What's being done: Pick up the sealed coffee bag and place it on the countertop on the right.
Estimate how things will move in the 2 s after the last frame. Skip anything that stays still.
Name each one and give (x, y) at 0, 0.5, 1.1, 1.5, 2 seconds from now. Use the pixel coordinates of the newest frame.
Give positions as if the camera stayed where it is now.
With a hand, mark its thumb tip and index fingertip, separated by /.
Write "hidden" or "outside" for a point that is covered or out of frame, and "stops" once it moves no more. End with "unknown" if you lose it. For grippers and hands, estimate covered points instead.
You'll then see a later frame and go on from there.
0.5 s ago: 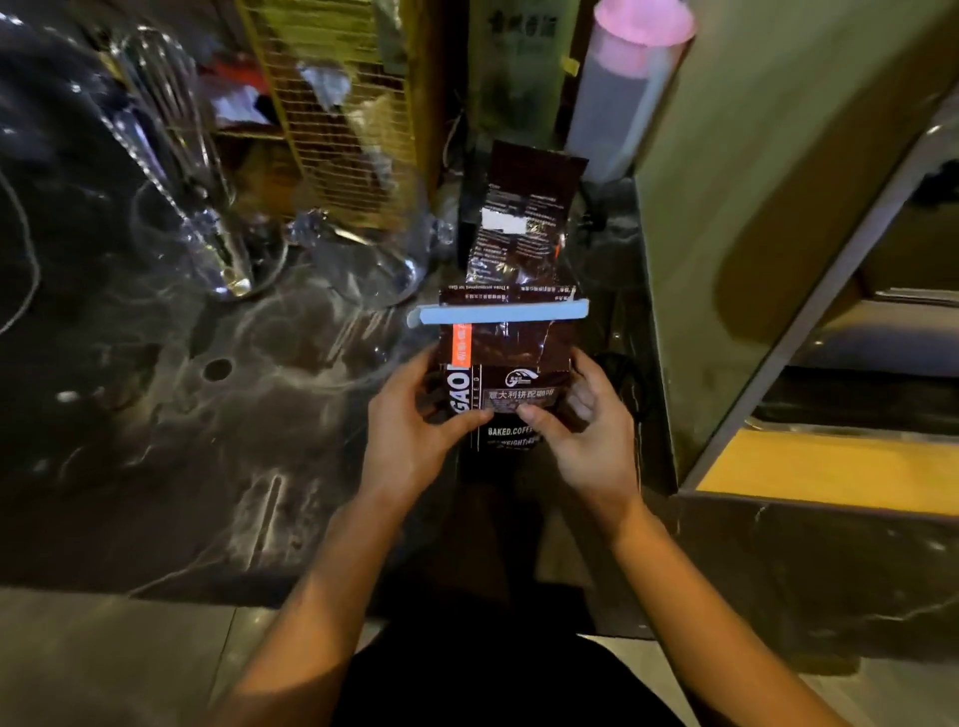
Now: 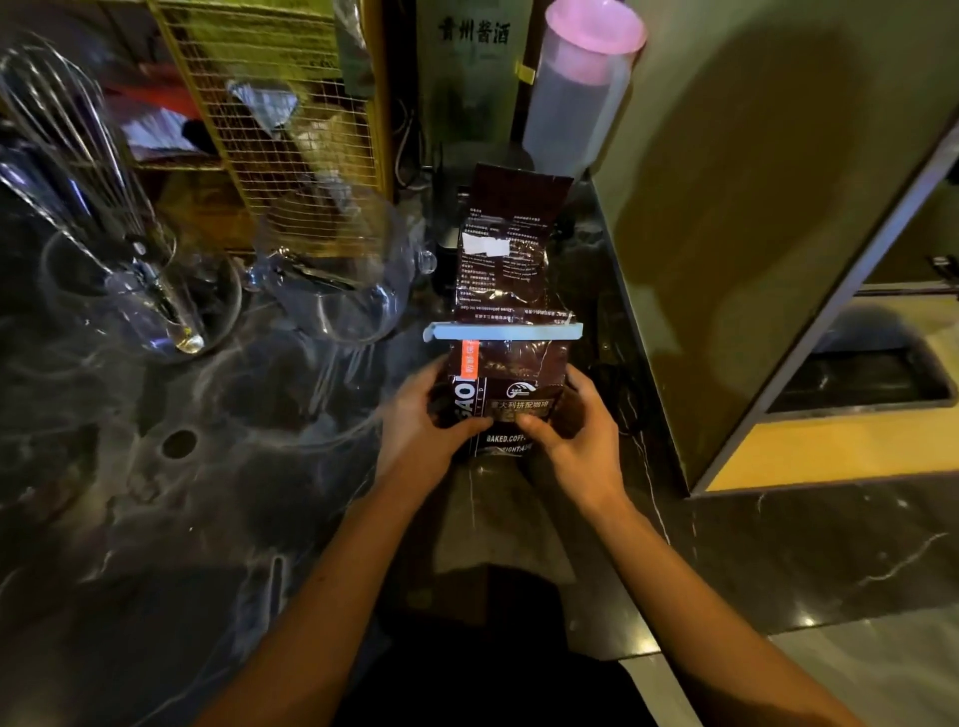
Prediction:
dark brown coffee bag with blue clip: (506, 339) (512, 310) (516, 292) (518, 294) (526, 297)
left hand: (487, 422)/(453, 355) (498, 384)/(465, 327) (504, 357)/(468, 303) (506, 347)/(462, 304) (481, 351)/(464, 318)
right hand: (520, 420)/(552, 362) (522, 381)/(548, 326) (523, 352)/(551, 306) (527, 358)/(563, 307) (542, 361)/(573, 310)

